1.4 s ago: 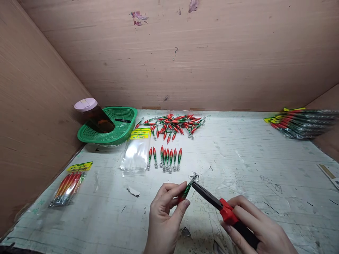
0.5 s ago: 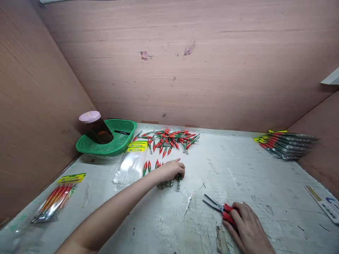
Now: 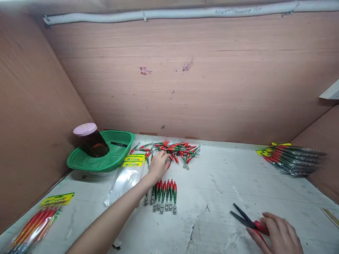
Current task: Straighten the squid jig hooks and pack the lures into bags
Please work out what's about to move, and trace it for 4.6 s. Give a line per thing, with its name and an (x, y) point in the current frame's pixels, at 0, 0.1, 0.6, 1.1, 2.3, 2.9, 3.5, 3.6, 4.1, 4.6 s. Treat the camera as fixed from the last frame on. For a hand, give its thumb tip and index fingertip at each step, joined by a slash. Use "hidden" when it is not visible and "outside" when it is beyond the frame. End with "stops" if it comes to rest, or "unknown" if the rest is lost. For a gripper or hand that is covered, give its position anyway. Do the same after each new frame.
red and black pliers: (245, 227) (246, 223) (246, 223) (246, 223) (246, 223) (246, 223) (256, 231) (258, 232) outside outside
red and green squid jig: hidden hidden hidden (165, 143) (207, 224) (173, 218) (163, 228) (167, 233) (180, 236) (182, 246)
red and green squid jig: hidden hidden (190, 153) (206, 157) (219, 226) (192, 208) (180, 200) stops
left hand: (170, 160)/(171, 156) (175, 156)/(175, 151) (179, 148)/(178, 143) (172, 147)/(171, 144) (211, 213)/(213, 198) (172, 207)/(170, 203) (162, 229)/(168, 220) (164, 229)/(173, 223) (185, 243)/(186, 237) (183, 253)/(190, 238)

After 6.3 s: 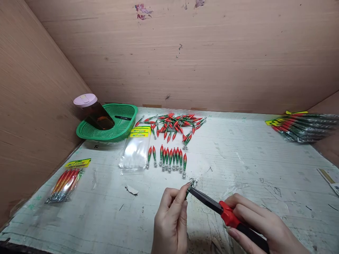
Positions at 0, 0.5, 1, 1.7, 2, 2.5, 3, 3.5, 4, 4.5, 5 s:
red and black pliers: (228, 214) (234, 212) (257, 195) (270, 191) (270, 191) (270, 191) (270, 191) (268, 191) (272, 196) (237, 208) (238, 206)
red and green squid jig: (188, 192) (190, 188) (187, 175) (185, 163) stops
red and green squid jig: hidden hidden hidden (182, 128) (172, 141) (177, 159) (193, 177) (189, 173) (187, 183) (192, 189) (191, 188)
red and green squid jig: hidden hidden (187, 138) (187, 138) (187, 138) (205, 155) (215, 182) (211, 183) stops
red and green squid jig: hidden hidden (189, 139) (189, 139) (190, 142) (214, 147) (228, 174) (218, 179) stops
left hand: (186, 202)/(188, 182) (186, 188)/(196, 178) unknown
right hand: (230, 227)/(230, 232) (233, 222)/(231, 225) (250, 205)/(250, 199) (197, 143)/(198, 144) (188, 135)/(190, 135) (208, 139)/(208, 139) (222, 168)/(227, 169) (237, 175)/(243, 178) (269, 203)/(269, 204) (235, 214)/(235, 221) (234, 213)/(234, 220)

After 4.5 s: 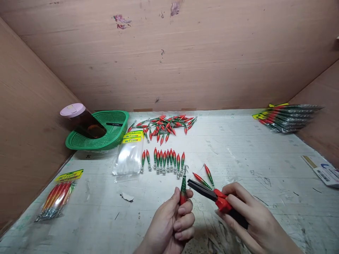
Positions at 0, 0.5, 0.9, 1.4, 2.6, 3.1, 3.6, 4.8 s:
red and black pliers: (222, 202) (221, 200) (220, 203) (220, 207) (219, 210) (217, 210) (218, 212) (262, 183)
red and green squid jig: (183, 189) (182, 187) (179, 192) (179, 195) (177, 195) (175, 197) (178, 199) (187, 163)
left hand: (177, 185)/(191, 194) (182, 193)/(186, 189) (177, 203)/(180, 187) (178, 207)/(181, 189) (175, 202)/(179, 186) (174, 205)/(177, 185) (176, 206)/(181, 189) (185, 157)/(191, 165)
right hand: (224, 209)/(224, 216) (222, 208)/(223, 214) (223, 212)/(226, 220) (223, 214)/(224, 222) (217, 216)/(218, 225) (215, 215)/(216, 226) (217, 221)/(217, 228) (255, 184)/(257, 185)

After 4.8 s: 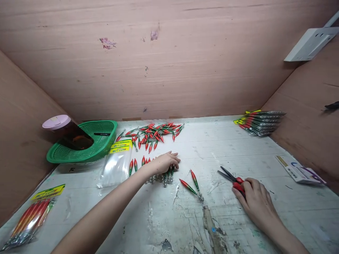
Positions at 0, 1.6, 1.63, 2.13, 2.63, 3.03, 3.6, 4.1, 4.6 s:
red and green squid jig: (189, 188) (184, 214) (184, 214) (179, 188) (181, 173) (177, 170) (173, 166) stops
red and green squid jig: (195, 182) (195, 190) (195, 191) (195, 191) (187, 171) (181, 168) (177, 166) stops
red and green squid jig: hidden hidden hidden hidden hidden hidden hidden (166, 132) (173, 121)
left hand: (172, 164)/(178, 172) (188, 219)/(191, 218) (188, 219)/(190, 218) (181, 185)/(184, 186) (181, 174)/(186, 169) (176, 184)/(179, 164) (167, 133)/(166, 129) (160, 128)/(157, 125) unknown
right hand: (236, 187)/(239, 188) (196, 184)/(200, 193) (196, 184)/(201, 193) (190, 183)/(194, 188) (182, 167)/(184, 168) (176, 166)/(179, 166) (170, 130)/(171, 127) (164, 131)/(166, 128) (171, 121)/(172, 118)

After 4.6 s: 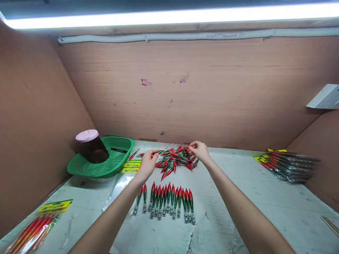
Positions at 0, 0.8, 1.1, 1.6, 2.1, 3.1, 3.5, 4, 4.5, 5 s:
red and green squid jig: hidden (163, 196) (176, 212) (184, 240) (207, 253) outside (211, 224) (217, 216) stops
red and green squid jig: (188, 147) (209, 150) (216, 155) (251, 179) (256, 209) outside outside outside outside (272, 247)
red and green squid jig: hidden hidden hidden (217, 172) (231, 220) (229, 224) (229, 224) (229, 224) (232, 225) (216, 208)
right hand: (186, 147)/(187, 144) (207, 151)/(207, 146) (216, 154)/(217, 151) (253, 182)/(252, 176) (267, 218)/(269, 212) (220, 243)/(214, 242) (252, 232)/(246, 230) (285, 251)/(276, 250) (283, 250)/(275, 247) outside

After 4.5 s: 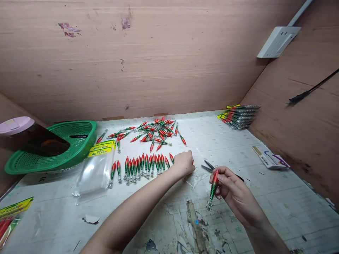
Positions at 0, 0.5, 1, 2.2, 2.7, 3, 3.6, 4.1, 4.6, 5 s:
red and black pliers: (217, 171) (217, 171) (217, 171) (209, 211) (209, 211) (208, 210) (206, 214) (206, 212) (204, 211) (202, 210)
red and green squid jig: (213, 187) (211, 174) (178, 188) (175, 196) (177, 197) (176, 197) (175, 195) (175, 195) (173, 194) (172, 195)
red and green squid jig: (189, 169) (169, 161) (163, 186) (158, 206) (161, 209) (160, 205) (160, 204) (164, 207) stops
left hand: (197, 163)/(194, 158) (168, 169)/(169, 169) (177, 192)/(177, 187) (174, 205)/(172, 214) (176, 209)/(176, 218) (175, 207)/(174, 214) (173, 206)/(173, 211) (171, 207)/(177, 213) (169, 207)/(174, 213) (169, 208)/(174, 214)
right hand: (217, 174)/(215, 173) (225, 174)/(226, 174) (184, 217)/(177, 211) (211, 222)/(216, 230) (211, 221)/(215, 228) (211, 222)/(213, 228) (215, 225)/(216, 235) (214, 226)/(215, 233) (215, 223)/(213, 233) (210, 222)/(206, 224)

